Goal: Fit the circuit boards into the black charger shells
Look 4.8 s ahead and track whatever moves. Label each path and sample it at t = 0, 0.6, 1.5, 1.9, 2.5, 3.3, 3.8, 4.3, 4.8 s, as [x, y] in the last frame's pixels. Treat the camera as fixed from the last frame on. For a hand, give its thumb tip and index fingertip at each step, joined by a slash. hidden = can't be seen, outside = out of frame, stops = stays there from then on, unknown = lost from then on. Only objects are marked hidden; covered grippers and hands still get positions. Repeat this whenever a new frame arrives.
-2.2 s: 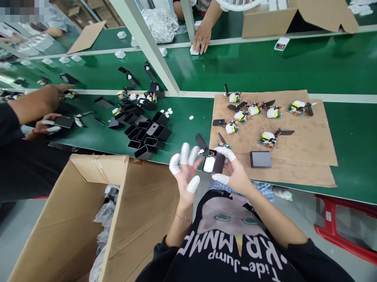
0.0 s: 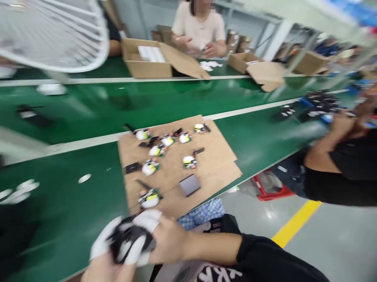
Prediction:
black charger shell with board inside: [130, 241] [70, 245] [53, 257] [48, 264] [84, 267] [114, 259] [139, 267] [145, 237] [90, 133]
right hand: [122, 271]/[129, 226] [154, 249]/[142, 229] [176, 229]/[164, 219] [179, 230]/[166, 222] [119, 277]/[110, 219] [159, 248]/[142, 213] [151, 227]/[147, 223] [158, 221]/[152, 222] [174, 189]/[158, 182]

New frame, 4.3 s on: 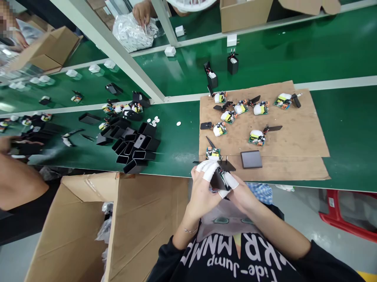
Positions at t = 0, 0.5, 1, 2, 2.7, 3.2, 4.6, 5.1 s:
black charger shell with board inside: [220, 179] [191, 84] [191, 72] [171, 62] stops
green circuit board with white pad: [220, 97] [220, 97] [220, 97] [215, 159] [238, 160] [259, 182] [219, 184] [212, 183]
black charger shell: hidden hidden hidden hidden [148, 144] [213, 178] [192, 223] [194, 213]
left hand: [223, 184]/[219, 164] [203, 101]/[192, 81] [201, 82]/[198, 71] [214, 186]/[190, 156] [157, 149]/[156, 151] [212, 197]/[210, 153] unknown
right hand: [224, 173]/[216, 171] [243, 154]/[227, 142] [253, 158]/[242, 155] [216, 179]/[196, 153] [245, 161]/[233, 151] [273, 182]/[244, 155] [216, 250]/[224, 244] [226, 235]/[231, 248]

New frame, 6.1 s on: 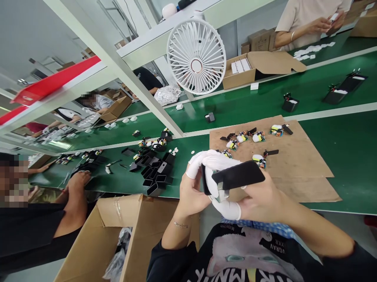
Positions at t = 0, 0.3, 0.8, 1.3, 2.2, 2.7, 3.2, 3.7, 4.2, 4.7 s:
green circuit board with white pad: [213, 183] [211, 185] [213, 187] [212, 188] [214, 179] [215, 186] [255, 200] [224, 198] [224, 189] [223, 183]
black charger shell: [206, 180] [205, 183] [205, 184] [205, 186] [207, 178] [208, 185] [208, 188] [211, 189] [211, 183] [213, 179]
left hand: [229, 192]/[211, 157] [229, 193]/[212, 158] [229, 200]/[211, 160] [230, 200]/[210, 160] [225, 188]/[210, 159] [230, 198]/[212, 164] [226, 205]/[209, 167] [229, 198]/[221, 165] [239, 203]/[222, 161] [240, 198]/[223, 158]
right hand: [222, 191]/[219, 193] [219, 194]/[223, 200] [213, 201]/[226, 206] [212, 205]/[223, 205] [212, 202]/[211, 184] [215, 209]/[209, 187] [247, 226]/[242, 172] [232, 219]/[226, 188] [227, 208]/[220, 175] [227, 206]/[222, 171]

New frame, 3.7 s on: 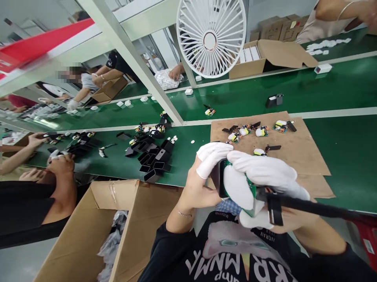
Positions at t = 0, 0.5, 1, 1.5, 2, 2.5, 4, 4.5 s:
green circuit board with white pad: [239, 188] [237, 178] [237, 172] [237, 173] [233, 172] [225, 166] [189, 170] [193, 169]
black charger shell: [221, 179] [220, 172] [222, 168] [224, 169] [220, 168] [220, 165] [188, 172] [191, 171]
green circuit board with white pad: hidden hidden hidden [200, 106] [200, 106] [200, 106] [207, 107] [220, 127]
left hand: [239, 188]/[234, 153] [248, 194]/[235, 150] [249, 189]/[235, 147] [244, 180]/[235, 148] [238, 178]/[229, 147] [235, 172]/[228, 146] [192, 167]/[183, 166] [198, 170]/[186, 163]
right hand: [243, 209]/[248, 177] [236, 199]/[238, 163] [236, 196]/[240, 159] [236, 194]/[235, 163] [234, 192]/[229, 162] [220, 189]/[218, 147] [202, 112]/[204, 108] [212, 145]/[210, 137]

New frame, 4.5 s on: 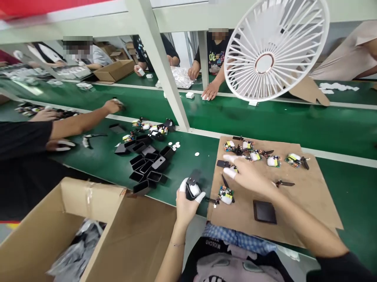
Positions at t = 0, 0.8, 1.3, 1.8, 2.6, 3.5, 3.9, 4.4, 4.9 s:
green circuit board with white pad: [194, 189] [188, 200] hidden hidden hidden hidden hidden hidden [272, 236]
black charger shell: [193, 190] [188, 203] [187, 199] [188, 198] [165, 195] [225, 224] [255, 244] [254, 239] [267, 235]
left hand: [201, 191]/[187, 179] [190, 201]/[191, 190] [192, 197]/[195, 185] [183, 198]/[188, 188] [175, 191]/[177, 183] [204, 197]/[216, 183] [230, 203]/[240, 195] [230, 211]/[237, 191] [247, 251]/[230, 201]
right hand: [225, 169]/[222, 158] [192, 172]/[190, 177] [224, 223]/[217, 219] [245, 242]/[234, 238] [255, 240]/[245, 235] [229, 250]/[244, 202] [241, 259]/[250, 213] [243, 241]/[260, 219] [253, 239]/[244, 197]

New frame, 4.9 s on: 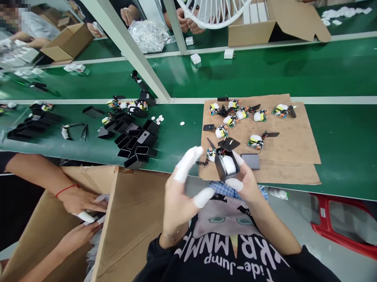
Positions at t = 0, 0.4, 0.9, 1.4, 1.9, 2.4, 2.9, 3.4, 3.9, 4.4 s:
green circuit board with white pad: [229, 164] [228, 133] [228, 97] [212, 62] [220, 66] stops
black charger shell: [226, 165] [222, 168] [226, 98] [212, 65] [219, 70] stops
green circuit board with white pad: [233, 103] [233, 103] [233, 103] [233, 103] [230, 92] [231, 148] [227, 176] [238, 178] [242, 183] [232, 180]
black charger shell: [145, 151] [145, 151] [145, 151] [145, 151] [145, 151] [145, 151] [145, 151] [177, 155] [189, 155] [183, 161]
left hand: [218, 188]/[201, 150] [228, 178]/[221, 153] [223, 127]/[216, 106] [215, 89]/[208, 74] [236, 93]/[234, 90] [238, 151]/[239, 143] [178, 172]/[165, 158] [180, 154]/[180, 158] [191, 159]/[185, 147] [191, 162]/[176, 158]
right hand: [226, 179]/[223, 149] [227, 170]/[216, 156] [241, 151]/[235, 135] [264, 157]/[254, 151] [268, 165]/[254, 161] [244, 152]/[217, 153] [235, 164]/[219, 168] [251, 169]/[232, 170] [257, 170]/[237, 167] [249, 178]/[236, 156]

